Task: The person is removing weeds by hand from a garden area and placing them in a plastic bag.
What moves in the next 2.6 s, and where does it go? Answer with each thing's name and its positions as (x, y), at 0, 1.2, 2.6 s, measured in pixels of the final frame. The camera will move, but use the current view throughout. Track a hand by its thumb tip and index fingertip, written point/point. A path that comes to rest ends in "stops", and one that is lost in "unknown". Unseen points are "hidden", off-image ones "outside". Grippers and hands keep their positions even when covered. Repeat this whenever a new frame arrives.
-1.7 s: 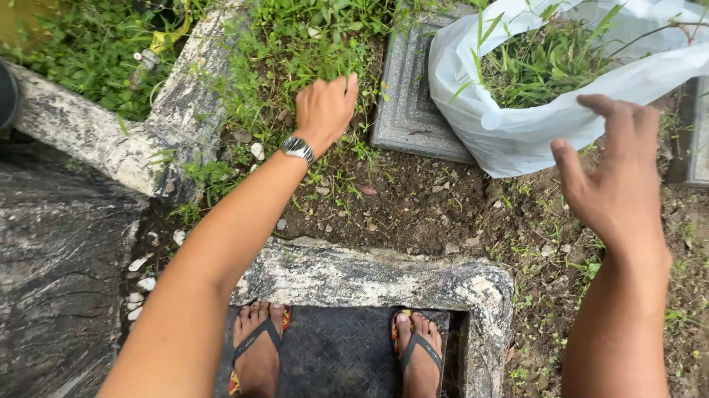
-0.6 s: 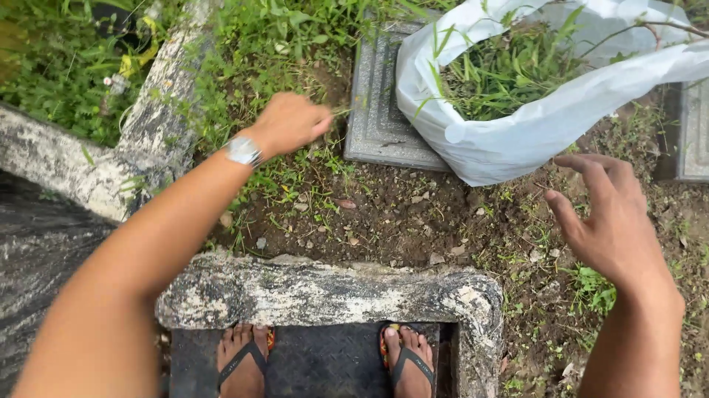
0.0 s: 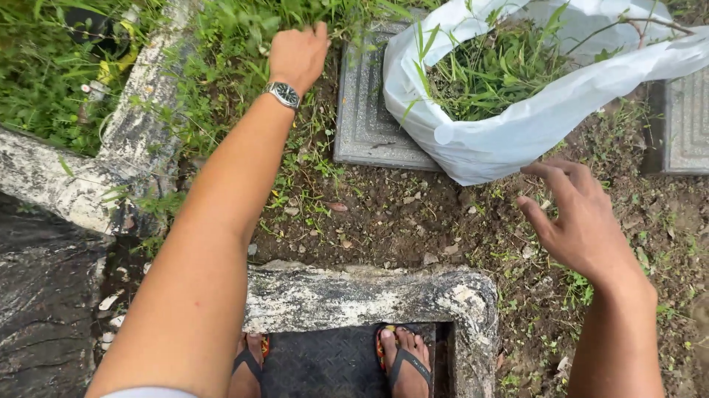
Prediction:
white plastic bag: (501, 91) (512, 96) (487, 105)
left hand: (328, 41)/(315, 30) outside (315, 163)/(290, 158)
right hand: (520, 202)/(529, 171) (601, 92)/(653, 57) (562, 129)/(555, 106)

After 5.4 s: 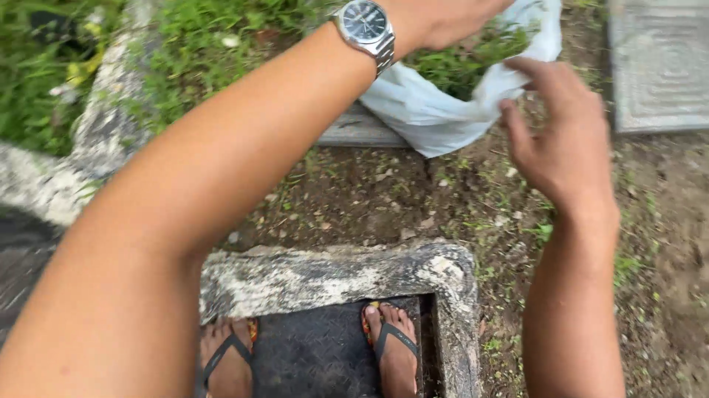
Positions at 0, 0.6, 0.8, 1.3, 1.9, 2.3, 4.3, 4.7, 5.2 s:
white plastic bag: (460, 83) (459, 64) stops
left hand: (511, 4)/(492, 2) (254, 171)/(219, 153) (251, 165)/(229, 157) (237, 161)/(242, 159) (163, 159)/(176, 178) (163, 108)/(156, 128) unknown
right hand: (503, 105)/(514, 61) (509, 116)/(544, 67) (482, 119)/(502, 64) (473, 127)/(493, 74) (475, 132)/(499, 70) (466, 137)/(483, 72) (496, 136)/(507, 84) (496, 136)/(508, 85) (467, 154)/(480, 90)

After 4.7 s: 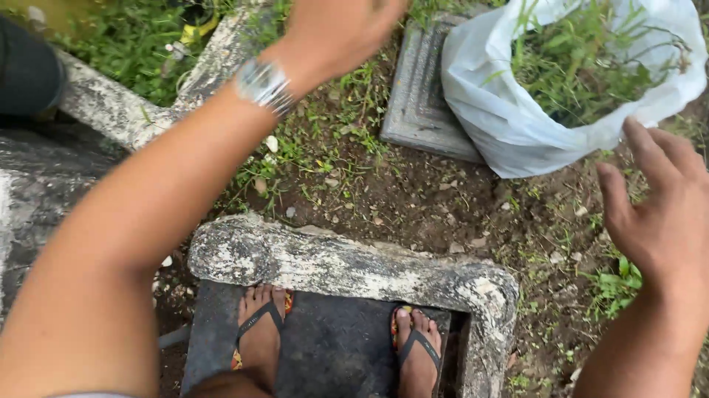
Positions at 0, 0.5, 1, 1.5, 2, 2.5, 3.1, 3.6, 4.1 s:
white plastic bag: (559, 86) (559, 86) (559, 86) (559, 86) (559, 86) (559, 86) (536, 65) (545, 101) (548, 84)
left hand: (388, 22)/(383, 13) (275, 119)/(249, 108) (267, 115)/(266, 128) (242, 65)/(234, 89) (269, 102)/(266, 117) outside (592, 124)/(586, 113) (621, 60)/(576, 51) (356, 82)/(337, 47)
right hand: (603, 168)/(635, 118) (559, 179)/(603, 117) (537, 181)/(573, 118) (531, 187)/(561, 128) (535, 191)/(565, 136) (572, 192)/(616, 131) (702, 73)/(706, 64) outside (647, 106)/(682, 68)

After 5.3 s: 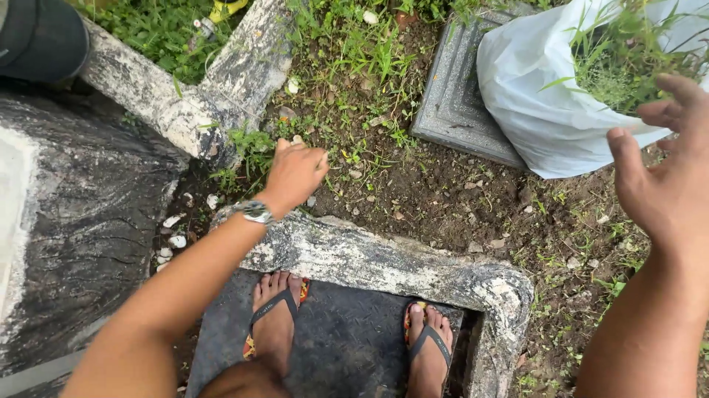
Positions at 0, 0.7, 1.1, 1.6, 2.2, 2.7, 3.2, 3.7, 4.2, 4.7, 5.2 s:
white plastic bag: (582, 88) (582, 88) (582, 88) (574, 49) (545, 85) (550, 68) stops
left hand: (328, 156)/(318, 167) (338, 145)/(333, 165) (476, 78)/(446, 91) (688, 65)/(677, 49) (610, 5)/(588, 3) (348, 90)/(335, 59) (278, 143)/(255, 142) (269, 151)/(268, 155) (283, 147)/(262, 167) (284, 154)/(270, 170) (265, 149)/(255, 174)
right hand: (617, 134)/(664, 94) (612, 149)/(647, 115) (685, 143)/outside outside outside (661, 129)/outside (511, 143)/(531, 98) (490, 161)/(500, 122) (486, 169)/(494, 135) (473, 177)/(475, 150) (471, 183)/(469, 158)

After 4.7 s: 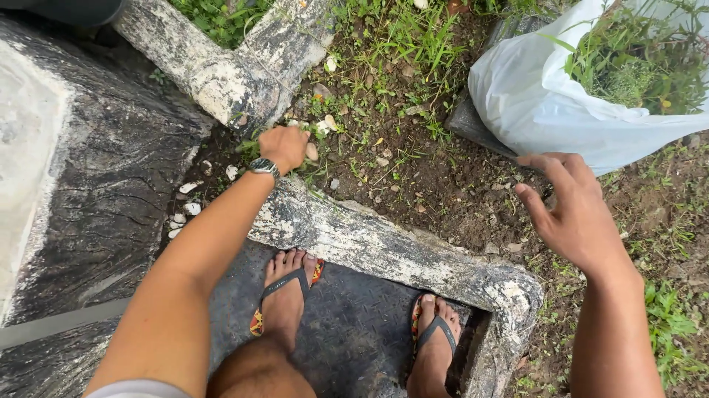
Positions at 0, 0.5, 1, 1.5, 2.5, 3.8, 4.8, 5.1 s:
white plastic bag: (585, 86) (585, 86) (585, 86) (585, 86) (585, 86) (585, 86) (572, 127) (582, 99)
left hand: (307, 138)/(291, 152) (293, 130)/(280, 154) (295, 142)/(270, 127) (290, 148)/(269, 132) (280, 141)/(272, 145) (453, 15)/(456, 12) (677, 78)/(675, 57) (548, 25)/outside
right hand: (517, 187)/(522, 160) (512, 193)/(513, 167) (500, 199)/(501, 172) (495, 201)/(496, 175) (493, 206)/(493, 181) outside outside (669, 214)/(663, 195)

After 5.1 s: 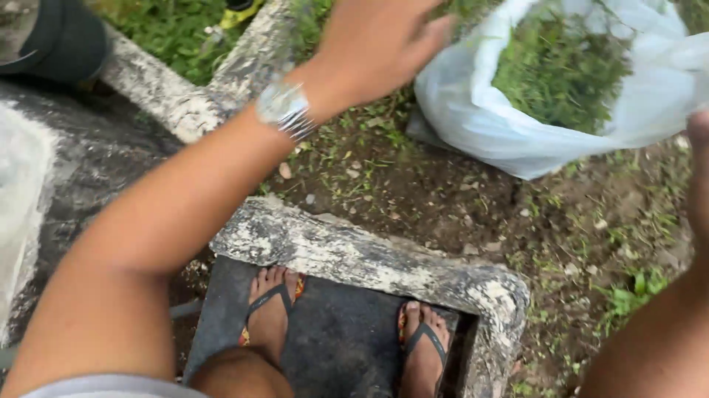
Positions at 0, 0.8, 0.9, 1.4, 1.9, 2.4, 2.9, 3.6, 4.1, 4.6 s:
small handful of green weeds: hidden (228, 180) (225, 184) (233, 187) (217, 203) (238, 197) (199, 162) (585, 43) hidden hidden
left hand: (444, 38)/(433, 18) (235, 174)/(234, 196) (229, 177)/(232, 200) (235, 190)/(237, 196) (216, 208)/(213, 207) (239, 199)/(235, 208) (204, 165)/(201, 182) (592, 47)/(573, 26) unknown
right hand: (596, 192)/(594, 176) (587, 142)/(579, 161) (561, 136)/(554, 155) (523, 148)/(538, 129) (521, 152)/(535, 138) (502, 158)/(514, 135) (520, 166)/(535, 140) (573, 172)/(600, 131) (473, 303)/(471, 310) (433, 310)/(420, 307)

